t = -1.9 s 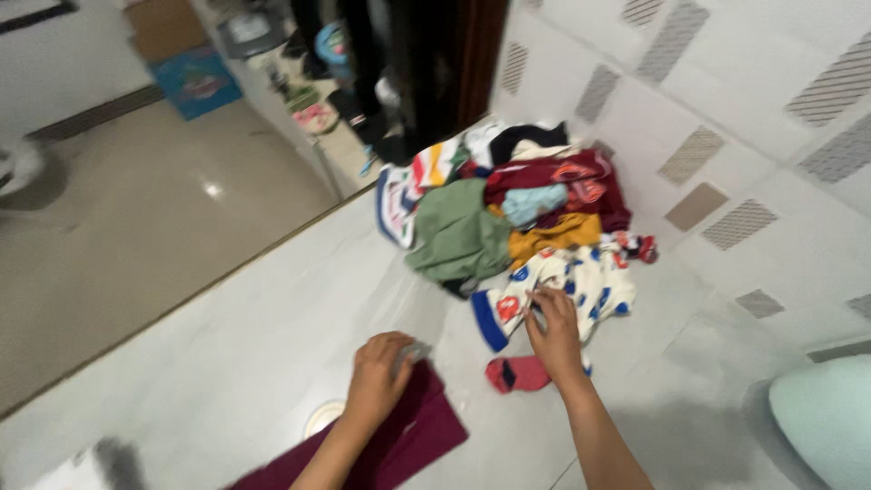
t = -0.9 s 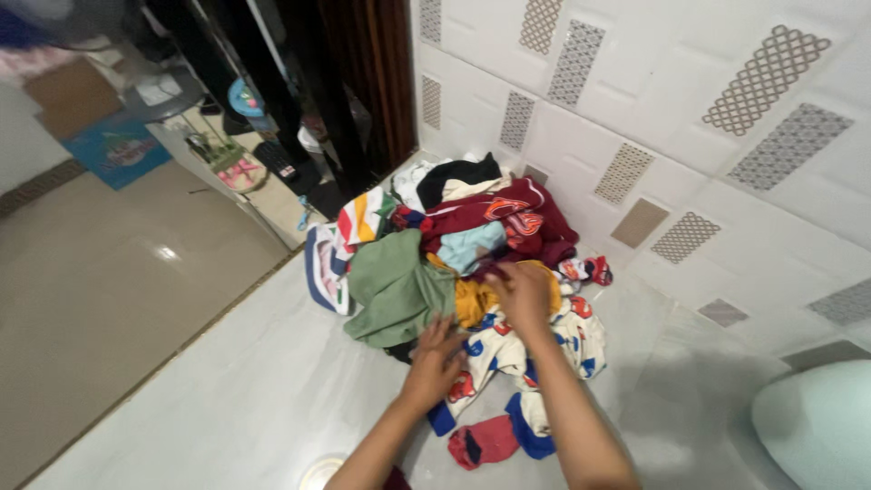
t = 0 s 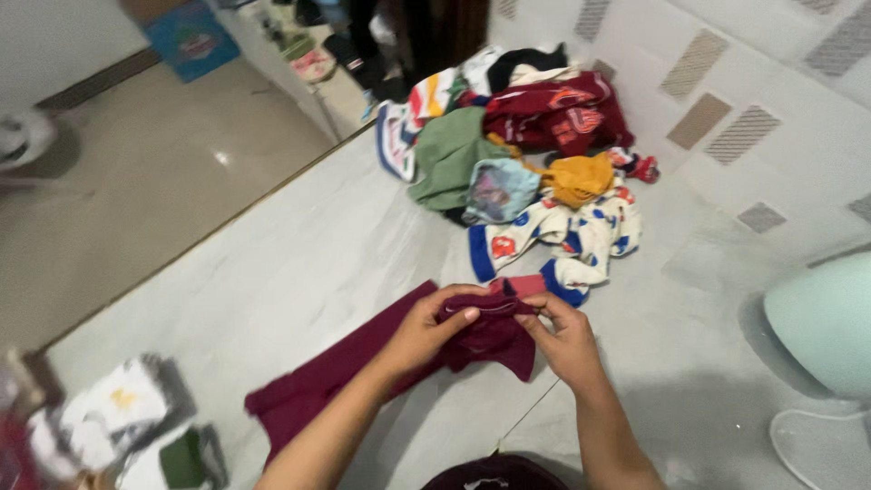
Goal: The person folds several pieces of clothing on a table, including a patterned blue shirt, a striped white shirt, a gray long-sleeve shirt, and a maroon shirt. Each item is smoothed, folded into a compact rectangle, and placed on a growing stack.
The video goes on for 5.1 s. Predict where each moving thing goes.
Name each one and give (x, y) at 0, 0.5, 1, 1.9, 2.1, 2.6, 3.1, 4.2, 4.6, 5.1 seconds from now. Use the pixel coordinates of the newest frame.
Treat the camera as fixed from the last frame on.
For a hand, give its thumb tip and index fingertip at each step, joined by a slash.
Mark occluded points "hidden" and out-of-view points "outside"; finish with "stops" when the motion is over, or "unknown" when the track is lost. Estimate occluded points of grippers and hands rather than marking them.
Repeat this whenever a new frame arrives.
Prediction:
maroon shorts: (487, 333) (421, 382) (361, 367) (356, 382) (366, 412) (404, 379) (394, 379) (396, 389) (395, 352) (396, 343)
left hand: (477, 313)/(488, 293) (394, 399)/(399, 376) (280, 418)/(292, 394) (337, 420)/(330, 369) (291, 418)/(297, 372) (385, 334)/(381, 307) (378, 482)/(369, 474) outside/(359, 482) (327, 352)/(326, 345) (346, 341)/(327, 339)
right hand: (516, 316)/(517, 301) (430, 391)/(428, 352) (448, 339)/(418, 320) (374, 376)/(372, 355) (418, 370)/(415, 358) (479, 386)/(478, 352) (475, 390)/(462, 371) (481, 427)/(474, 415) (452, 314)/(452, 313) (444, 319)/(459, 309)

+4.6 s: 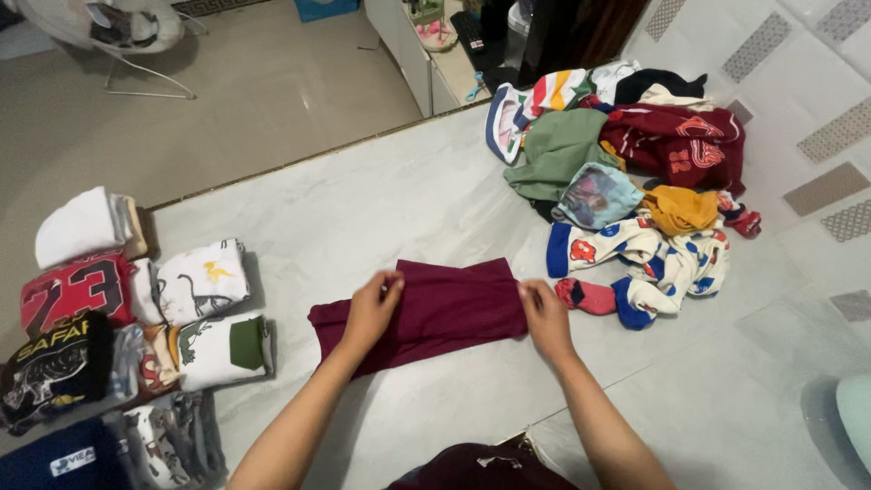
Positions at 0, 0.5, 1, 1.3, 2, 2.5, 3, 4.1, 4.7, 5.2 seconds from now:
maroon shirt: (340, 327) (340, 327) (340, 327) (388, 327) (335, 344) (357, 349) (374, 353) (422, 351) (423, 338) (407, 333)
left hand: (399, 285)/(397, 280) (415, 283)/(397, 276) (396, 323)/(382, 292) (418, 333)/(406, 295) (380, 331)/(378, 303) (446, 363)/(449, 343) (406, 322)/(405, 305) (433, 318)/(436, 315) (441, 343)/(445, 327) (449, 346)/(456, 335)
right hand: (522, 290)/(520, 290) (510, 293)/(526, 289) (491, 279)/(508, 264) (488, 299)/(517, 289) (397, 343)/(402, 298) (457, 301)/(433, 280) (456, 296)/(449, 289) (477, 339)/(472, 327) (472, 333)/(464, 322) (455, 322)/(454, 316)

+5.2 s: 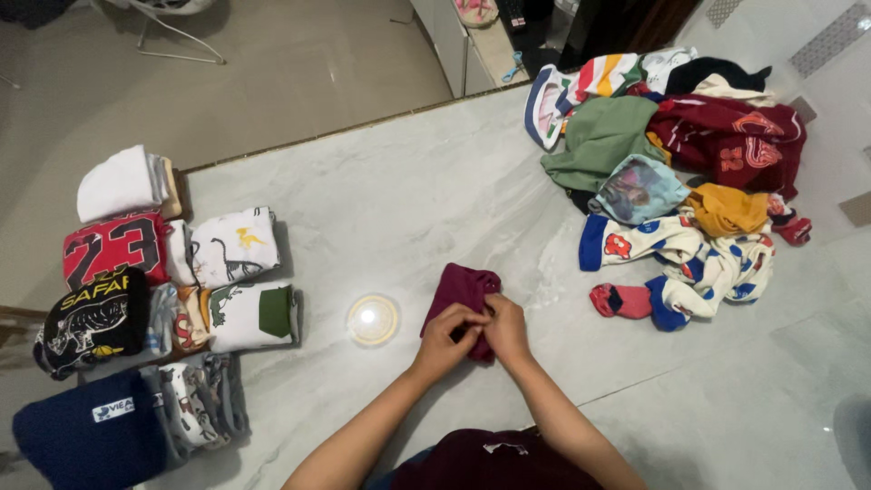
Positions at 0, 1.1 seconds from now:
maroon shirt: (463, 306) (451, 291)
left hand: (476, 331)/(483, 321) (454, 286)/(458, 284)
right hand: (482, 309)/(480, 304) (449, 353)/(450, 309)

